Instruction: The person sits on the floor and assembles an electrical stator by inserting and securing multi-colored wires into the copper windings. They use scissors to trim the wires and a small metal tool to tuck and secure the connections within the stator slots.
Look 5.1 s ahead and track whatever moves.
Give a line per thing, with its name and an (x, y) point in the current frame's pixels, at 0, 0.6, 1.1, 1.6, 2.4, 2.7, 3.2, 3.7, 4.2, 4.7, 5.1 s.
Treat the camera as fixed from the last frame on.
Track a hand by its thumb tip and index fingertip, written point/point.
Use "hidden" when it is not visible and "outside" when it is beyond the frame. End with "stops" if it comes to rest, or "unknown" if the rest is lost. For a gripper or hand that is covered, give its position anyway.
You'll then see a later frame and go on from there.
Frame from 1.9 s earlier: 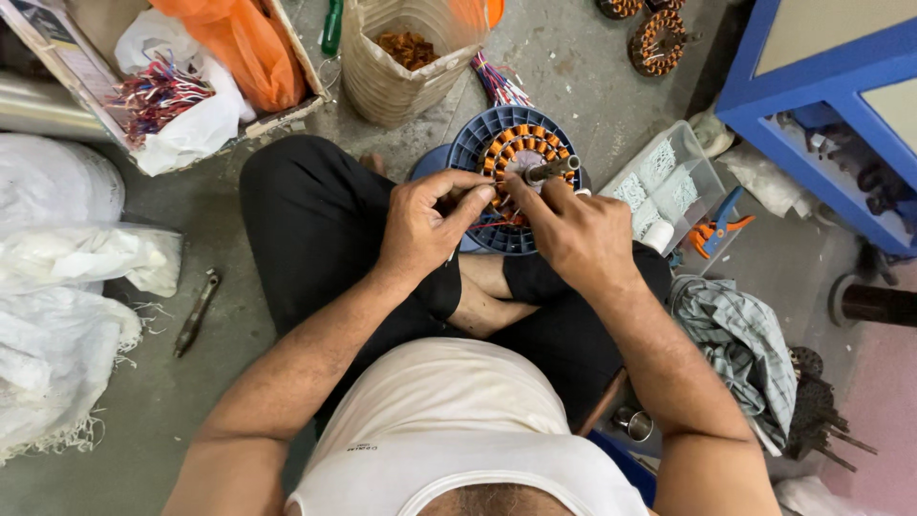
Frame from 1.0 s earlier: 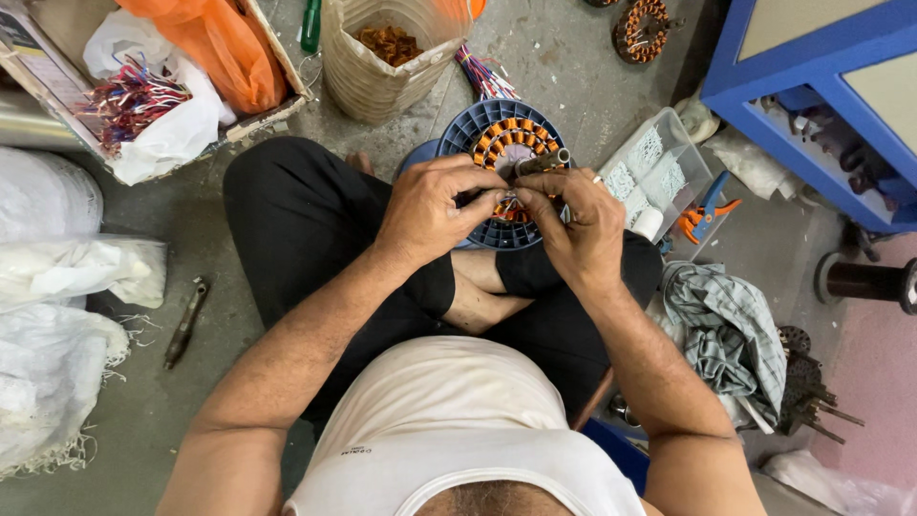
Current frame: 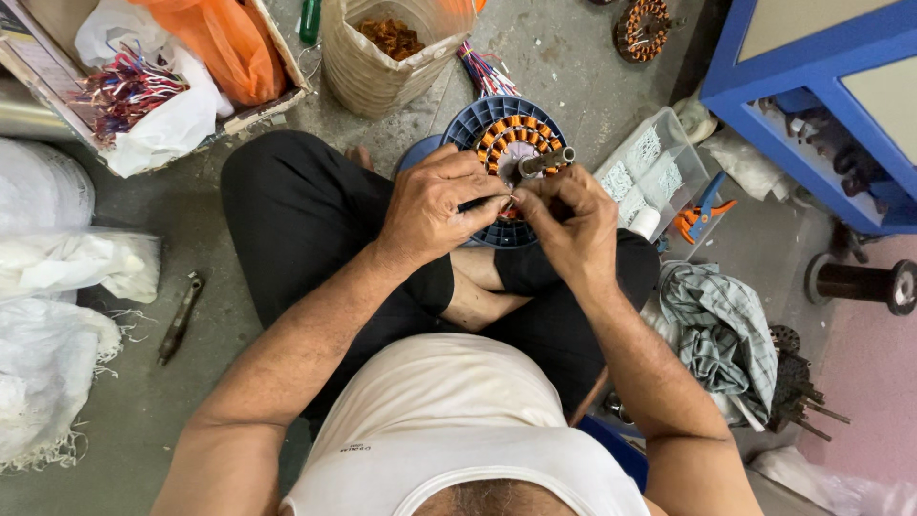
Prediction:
right hand: (517, 195)/(527, 190) (520, 202)/(528, 191) (516, 204)/(526, 190) (516, 209)/(525, 195) (521, 203)/(529, 188) (517, 214)/(526, 197) (516, 212)/(526, 197) (515, 215)/(523, 199) (520, 212)/(527, 196) (519, 200)/(528, 185) (522, 199)/(528, 182)

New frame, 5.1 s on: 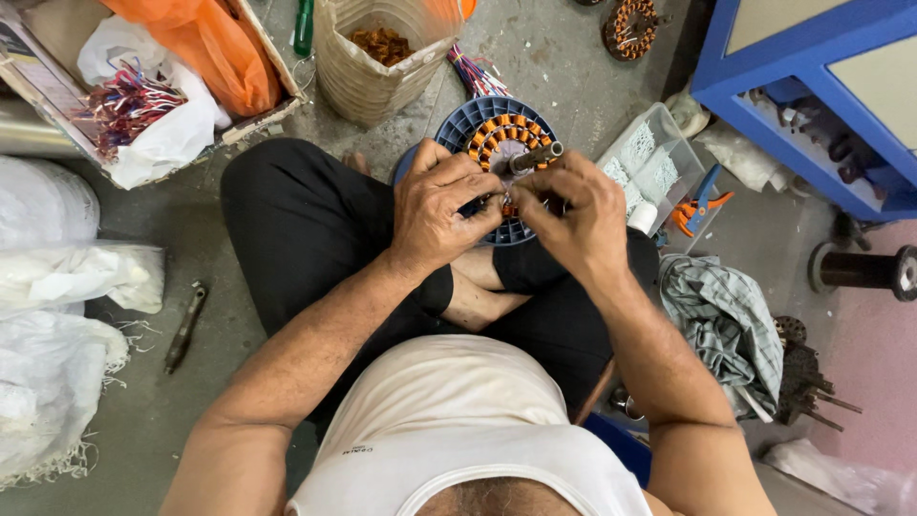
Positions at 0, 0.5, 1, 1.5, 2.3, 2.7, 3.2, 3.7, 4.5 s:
left hand: (497, 200)/(499, 188) (503, 199)/(502, 184) (506, 199)/(501, 187) (508, 195)/(500, 187) (506, 195)/(501, 187) (504, 197)/(501, 188) (511, 199)/(502, 187) (499, 175)/(490, 169) (493, 204)/(482, 181)
right hand: (518, 200)/(524, 183) (569, 182)/(571, 184) (539, 204)/(554, 196) (538, 199)/(560, 187) (597, 292)/(608, 236) (601, 286)/(598, 231) (607, 284)/(600, 230) (611, 289)/(603, 229) (529, 210)/(535, 196)

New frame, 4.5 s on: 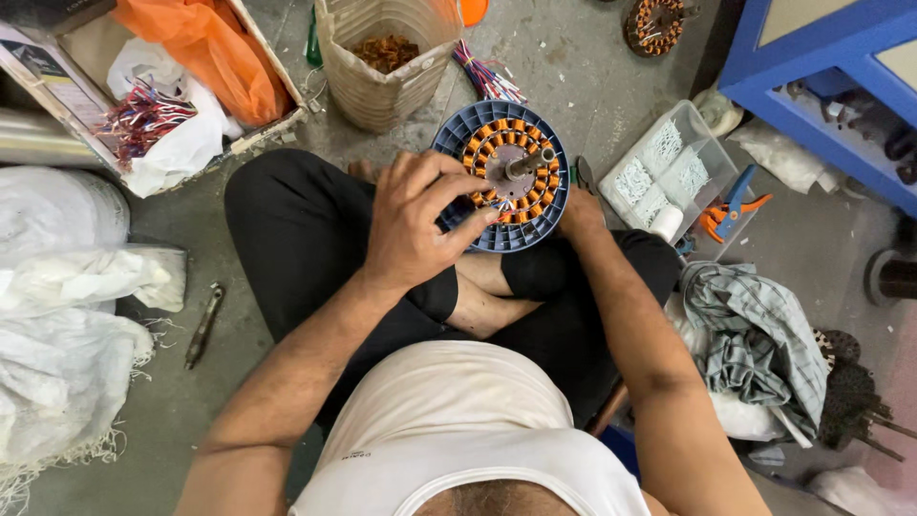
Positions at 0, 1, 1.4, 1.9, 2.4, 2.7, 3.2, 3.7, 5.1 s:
left hand: (491, 211)/(479, 188) (491, 216)/(492, 206) (491, 217)/(493, 204) (492, 214)/(492, 203) (493, 215)/(494, 203) (493, 215)/(494, 204) (495, 213)/(496, 202) (493, 214)/(495, 203) (502, 216)/(502, 201)
right hand: (546, 213)/(552, 199) (510, 204)/(511, 223) (510, 225)/(514, 211) (516, 216)/(525, 205) (509, 211)/(514, 206) (513, 222)/(524, 204) (525, 204)/(522, 226) (509, 210)/(520, 224) (527, 208)/(525, 227)

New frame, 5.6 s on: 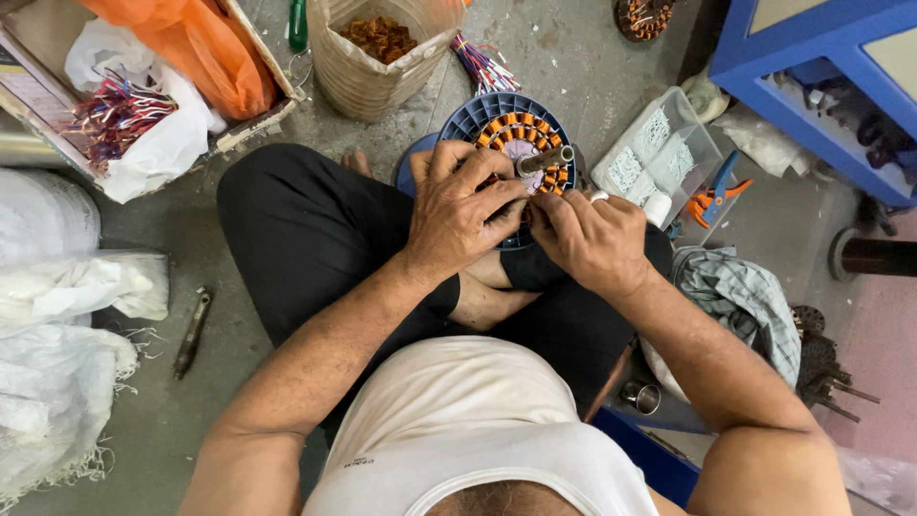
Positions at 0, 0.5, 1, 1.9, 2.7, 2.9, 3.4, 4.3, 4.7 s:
copper-wound stator with steel shaft: (521, 161) (521, 161) (521, 161) (521, 161) outside outside outside stops
copper-wound stator with steel shaft: (643, 14) (643, 14) (643, 14) (643, 14) (643, 14) (643, 14) (643, 14) (637, 23) (552, 136)
left hand: (522, 207)/(526, 189) (521, 205)/(523, 190) (522, 204)/(525, 188) (522, 211)/(521, 193) (461, 108)/(468, 97) (462, 109)/(473, 99) (466, 113)/(475, 103) (462, 107)/(469, 98) (452, 115)/(465, 109)
right hand: (535, 211)/(544, 196) (540, 212)/(553, 196) (537, 200)/(542, 201) (553, 185)/(570, 167) outside outside outside (678, 6)/outside (620, 125)/(620, 94)

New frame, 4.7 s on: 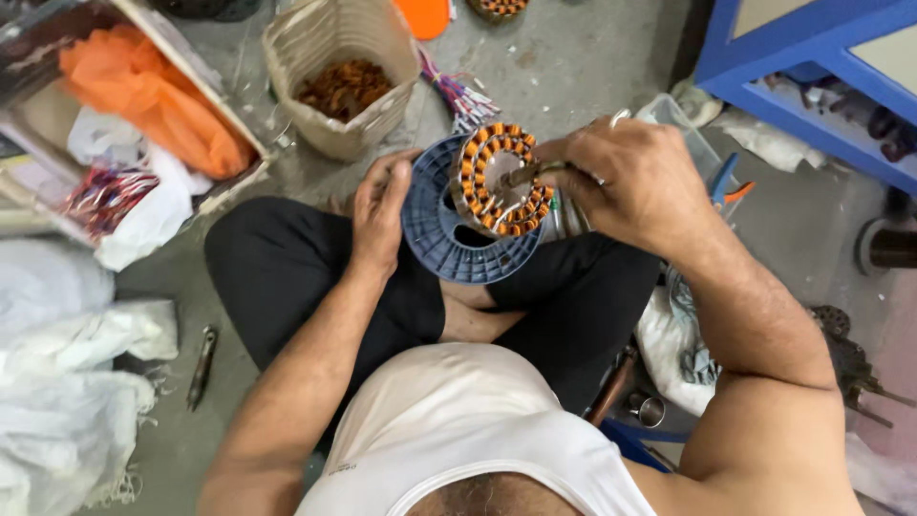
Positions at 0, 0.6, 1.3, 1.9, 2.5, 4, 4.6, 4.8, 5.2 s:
red, blue and white lead wire set: hidden hidden hidden (481, 101) (476, 92) (582, 107) (578, 181) (556, 193) (552, 205)
left hand: (402, 167)/(419, 156) (387, 168)/(412, 159) (430, 144)/(439, 152) (462, 101)/(439, 114) (455, 107)/(439, 110) (455, 87)/(447, 110) (589, 159)/(588, 135) (569, 167)/(581, 155) (567, 218)/(573, 208)
right hand: (548, 182)/(545, 153) (530, 182)/(524, 134) (498, 99)/(498, 93) (499, 114)/(490, 103) (507, 110)/(505, 82) (623, 155)/(623, 155) (606, 231)/(599, 226) (570, 258)/(572, 219) (538, 237)/(535, 219)

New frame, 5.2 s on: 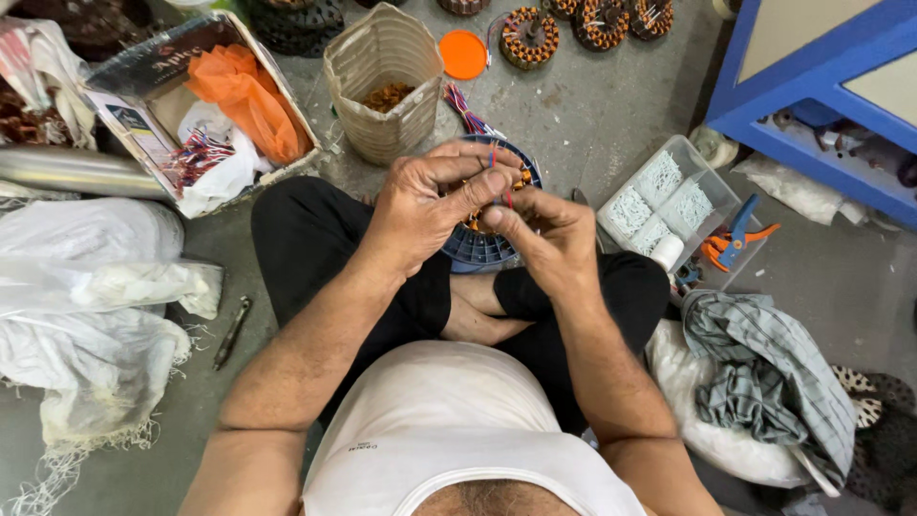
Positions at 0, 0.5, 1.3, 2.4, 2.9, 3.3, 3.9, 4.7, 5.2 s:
red, blue and white lead wire set: (500, 183) (492, 233) (454, 236) (471, 202) (473, 200) (473, 199) (472, 210) stops
left hand: (497, 178)/(508, 177) (502, 220)/(504, 223) (480, 251)/(479, 247) (485, 209)/(483, 196) (485, 206)/(485, 191) (483, 206)/(482, 190) (483, 213)/(484, 198) stops
right hand: (496, 221)/(497, 208) (530, 223)/(522, 202) (498, 250)/(498, 243) (504, 218)/(508, 206) (503, 203)/(508, 194) (501, 201)/(508, 193) (500, 197)/(506, 192) (493, 228)/(499, 216) (497, 206)/(502, 194)

